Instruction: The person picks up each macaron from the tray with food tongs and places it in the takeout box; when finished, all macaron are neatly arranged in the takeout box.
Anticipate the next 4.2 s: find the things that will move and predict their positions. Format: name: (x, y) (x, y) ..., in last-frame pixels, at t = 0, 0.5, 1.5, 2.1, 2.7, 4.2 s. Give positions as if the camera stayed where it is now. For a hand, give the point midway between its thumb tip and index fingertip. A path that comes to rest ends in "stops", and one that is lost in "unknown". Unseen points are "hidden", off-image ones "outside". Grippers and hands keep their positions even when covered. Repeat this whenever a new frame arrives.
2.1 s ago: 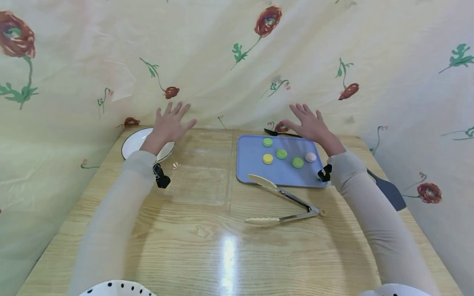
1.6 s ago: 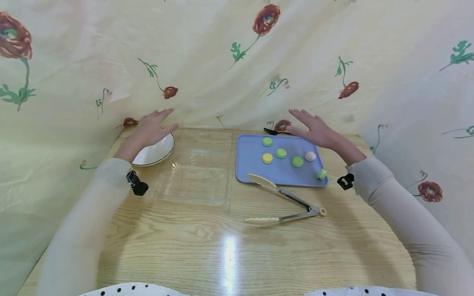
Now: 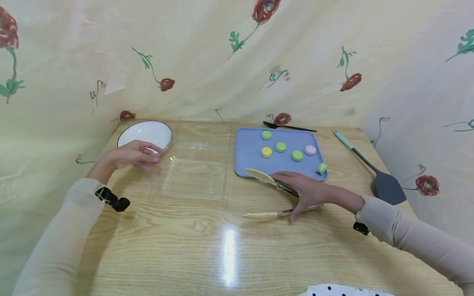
metal food tongs with cream tips: (282, 200) (278, 198) (277, 197) (285, 164) (296, 145) (295, 149)
right hand: (287, 197) (284, 198) (283, 197) (295, 164) (308, 145) (305, 148)

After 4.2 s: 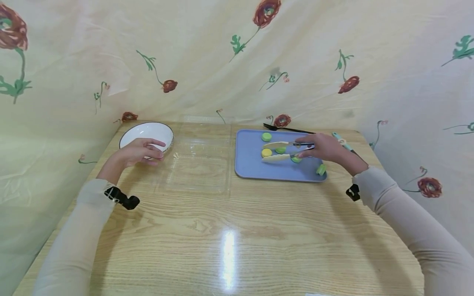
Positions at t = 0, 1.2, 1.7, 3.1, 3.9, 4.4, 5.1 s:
metal food tongs with cream tips: (295, 150) (294, 150) (294, 148) (264, 138) (227, 143) (212, 148) (205, 150)
yellow macaron: (267, 153) (267, 153) (266, 149) (237, 139) (203, 148) (190, 154) (185, 155)
right hand: (304, 149) (304, 149) (304, 147) (274, 139) (237, 143) (222, 148) (214, 151)

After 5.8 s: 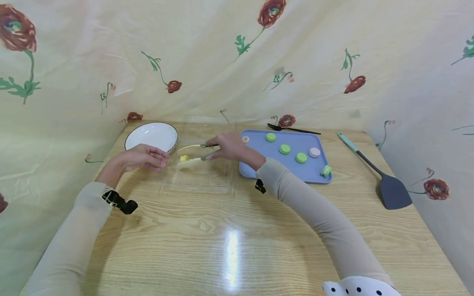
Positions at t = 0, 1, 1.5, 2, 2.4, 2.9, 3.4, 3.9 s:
metal food tongs with cream tips: (205, 152) (234, 140) (274, 133) (297, 135) stops
right hand: (214, 152) (243, 141) (285, 134) (308, 136) stops

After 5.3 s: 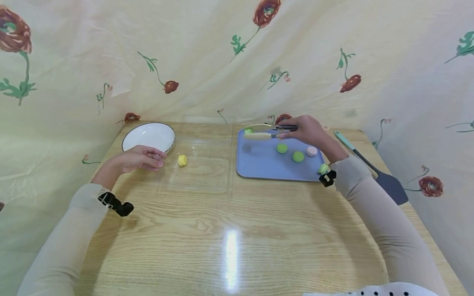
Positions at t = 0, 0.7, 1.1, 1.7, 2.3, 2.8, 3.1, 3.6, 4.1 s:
metal food tongs with cream tips: (276, 132) (243, 141) (225, 149) (216, 151) (214, 152) (216, 152) (221, 149) (250, 139) (289, 139)
green macaron: (248, 132) (216, 145) (200, 155) (195, 159) (193, 160) stops
right hand: (287, 131) (253, 140) (235, 148) (226, 152) (225, 153) (227, 151) (232, 148) (260, 138) (300, 139)

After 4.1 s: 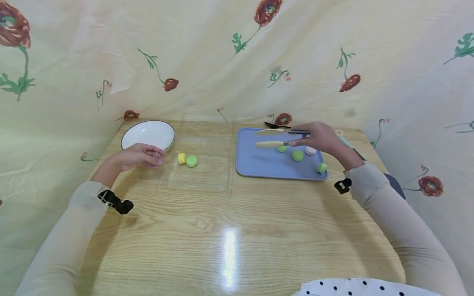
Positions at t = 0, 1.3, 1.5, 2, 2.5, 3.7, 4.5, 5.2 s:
metal food tongs with cream tips: (289, 137) (308, 142) (308, 141) (306, 140) (305, 140) (291, 139) (263, 136) (243, 143)
green macaron: (281, 148) (280, 146) (280, 145) (279, 143) (279, 143) (262, 141) (231, 140) (215, 150)
right hand: (300, 138) (320, 141) (319, 140) (317, 140) (317, 140) (302, 139) (274, 136) (254, 143)

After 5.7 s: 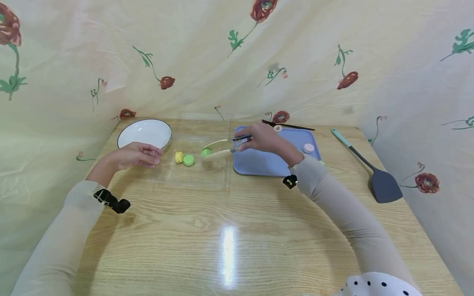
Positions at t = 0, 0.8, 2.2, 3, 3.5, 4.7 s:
metal food tongs with cream tips: (233, 145) (226, 148) (256, 136) (307, 141) (319, 147) (321, 149)
right hand: (244, 144) (237, 148) (267, 135) (318, 141) (331, 147) (333, 148)

